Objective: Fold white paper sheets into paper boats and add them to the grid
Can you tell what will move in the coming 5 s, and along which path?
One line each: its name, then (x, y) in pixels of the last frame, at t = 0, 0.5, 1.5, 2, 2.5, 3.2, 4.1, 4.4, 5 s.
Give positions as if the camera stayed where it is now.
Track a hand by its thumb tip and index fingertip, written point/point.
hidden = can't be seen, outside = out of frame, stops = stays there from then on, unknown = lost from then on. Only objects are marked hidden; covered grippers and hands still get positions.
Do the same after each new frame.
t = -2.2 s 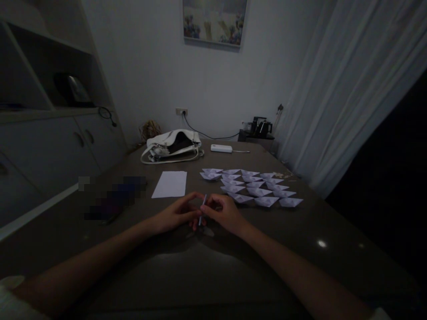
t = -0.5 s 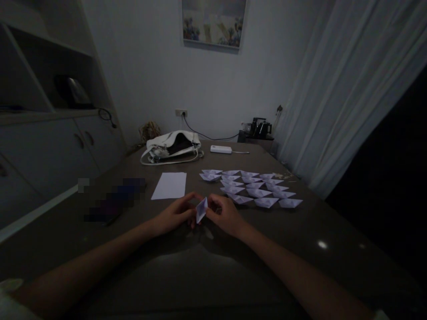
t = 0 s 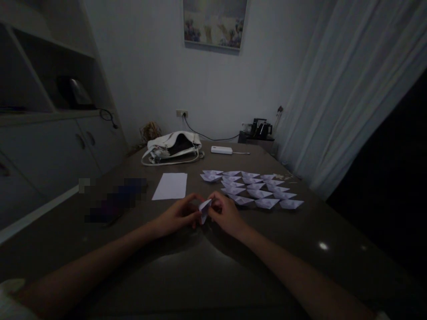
folded white paper boat: (205, 210) (202, 213) (197, 204) (199, 206) (201, 205) (203, 212) (201, 209) (202, 211) (200, 219)
left hand: (205, 214)/(206, 205) (202, 221)/(204, 211) (202, 208)/(199, 209) (202, 205)/(197, 213) (203, 207)/(202, 212) (202, 210)/(196, 221) (204, 218)/(196, 233) (203, 220)/(196, 233) (201, 217)/(199, 224)
right hand: (206, 209)/(208, 204) (206, 215)/(208, 211) (202, 211)/(201, 205) (203, 208)/(201, 208) (206, 203)/(207, 208) (202, 212)/(204, 222) (200, 213)/(206, 229) (200, 216)/(210, 236) (198, 215)/(201, 215)

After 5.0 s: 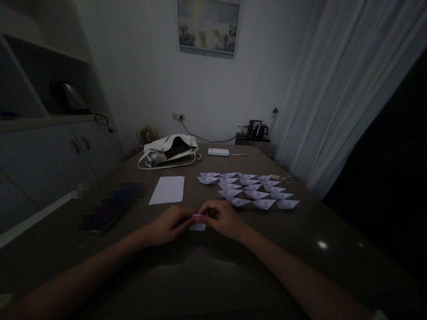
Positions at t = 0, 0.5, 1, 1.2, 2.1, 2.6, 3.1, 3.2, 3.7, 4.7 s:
folded white paper boat: (197, 222) (199, 219) (197, 218) (199, 219) (198, 205) (200, 198) (201, 199) (202, 203) (198, 213) (199, 216)
left hand: (198, 220)/(197, 227) (198, 214)/(197, 214) (196, 214)/(197, 214) (196, 214)/(197, 215) (191, 201)/(189, 202) (188, 195)/(186, 197) (189, 198)/(188, 200) (190, 201)/(191, 201) (197, 222)/(200, 217) (199, 222)/(196, 222)
right hand: (195, 219)/(199, 218) (199, 213)/(199, 213) (198, 215)/(199, 214) (199, 215)/(200, 215) (207, 200)/(208, 202) (213, 192)/(215, 195) (214, 192)/(216, 195) (213, 195)/(213, 198) (207, 204)/(207, 206) (198, 225)/(201, 224)

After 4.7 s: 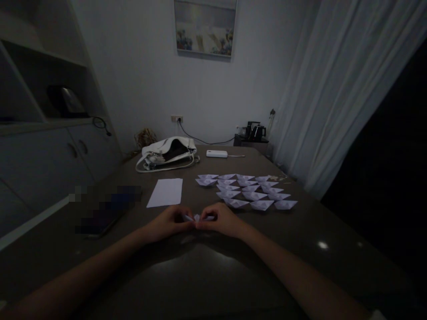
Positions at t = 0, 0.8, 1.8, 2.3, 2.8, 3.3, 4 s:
folded white paper boat: (197, 219) (198, 222) (198, 217) (196, 220) (197, 216) (196, 214) (200, 205)
left hand: (197, 224)/(194, 225) (197, 225)/(192, 228) (198, 219)/(196, 212) (199, 231)/(194, 231) (199, 224)/(193, 227) (199, 222)/(196, 227) (196, 209)/(193, 221)
right hand: (196, 227)/(199, 227) (196, 229)/(202, 228) (198, 218)/(199, 210) (196, 223)/(195, 216) (196, 219)/(196, 207) (195, 218)/(197, 224) (206, 199)/(207, 209)

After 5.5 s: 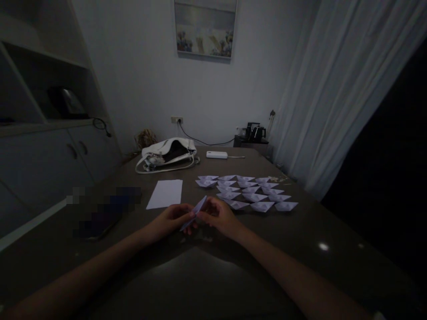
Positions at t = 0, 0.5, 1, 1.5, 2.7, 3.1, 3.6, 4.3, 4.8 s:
folded white paper boat: (195, 213) (194, 215) (195, 215) (195, 208) (191, 211) (190, 209) (191, 209) (192, 207) (198, 196)
left hand: (198, 215)/(199, 218) (199, 221)/(195, 215) (199, 219)/(196, 217) (192, 213)/(193, 210) (187, 211)/(188, 214) (188, 210)/(188, 215) (188, 210)/(189, 214) (189, 208)/(193, 209) (193, 213)/(191, 206)
right hand: (197, 214)/(198, 209) (196, 217)/(195, 213) (197, 218)/(197, 216) (204, 206)/(205, 212) (203, 213)/(200, 215) (203, 217)/(197, 217) (203, 217)/(198, 216) (204, 211)/(200, 212) (208, 203)/(208, 204)

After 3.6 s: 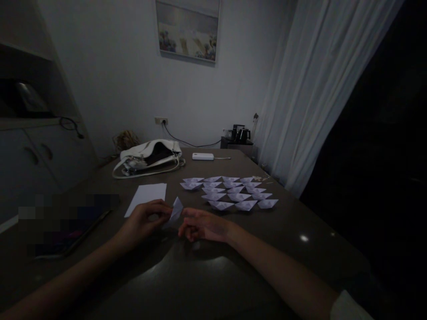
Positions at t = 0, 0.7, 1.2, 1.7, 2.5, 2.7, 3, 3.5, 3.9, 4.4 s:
folded white paper boat: (173, 214) (175, 212) (181, 200) (179, 200) (185, 191) (189, 193) stops
left hand: (170, 215)/(172, 220) (171, 213)/(175, 214) (176, 218)/(174, 210) (171, 211)/(170, 209) (176, 194)/(174, 195) (181, 193)/(182, 193) (181, 192)/(183, 192) (183, 193)/(184, 193) (160, 196)/(159, 191) (155, 215)/(158, 197)
right hand: (185, 221)/(181, 220) (187, 215)/(184, 216) (191, 206)/(192, 207) (186, 213)/(182, 210) (175, 228)/(170, 232) (176, 229)/(170, 233) (176, 231)/(170, 235) (176, 232)/(171, 235) stops

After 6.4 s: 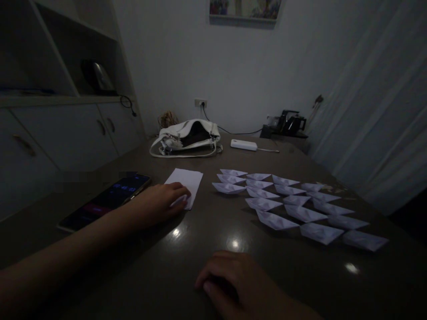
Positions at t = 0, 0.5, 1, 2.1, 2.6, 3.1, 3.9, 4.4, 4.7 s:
white paper sheet: (183, 187) (183, 187) (182, 184) (224, 252) (215, 260) (206, 268) (229, 305) (251, 293) (269, 261)
left hand: (188, 202)/(192, 197) (191, 207)/(192, 202) (184, 194)/(183, 193) (205, 230)/(204, 189) (187, 229)/(202, 238) (187, 233)/(204, 246) (208, 246)/(218, 239) (224, 235)/(221, 217) (254, 228)/(239, 206)
right hand: (207, 290)/(192, 292) (207, 291)/(193, 293) (206, 290)/(193, 292) (232, 226)/(225, 224) (239, 245)/(229, 245) (239, 265)/(225, 265) (232, 260)/(228, 240) (230, 251)/(231, 240) (243, 225)/(238, 217)

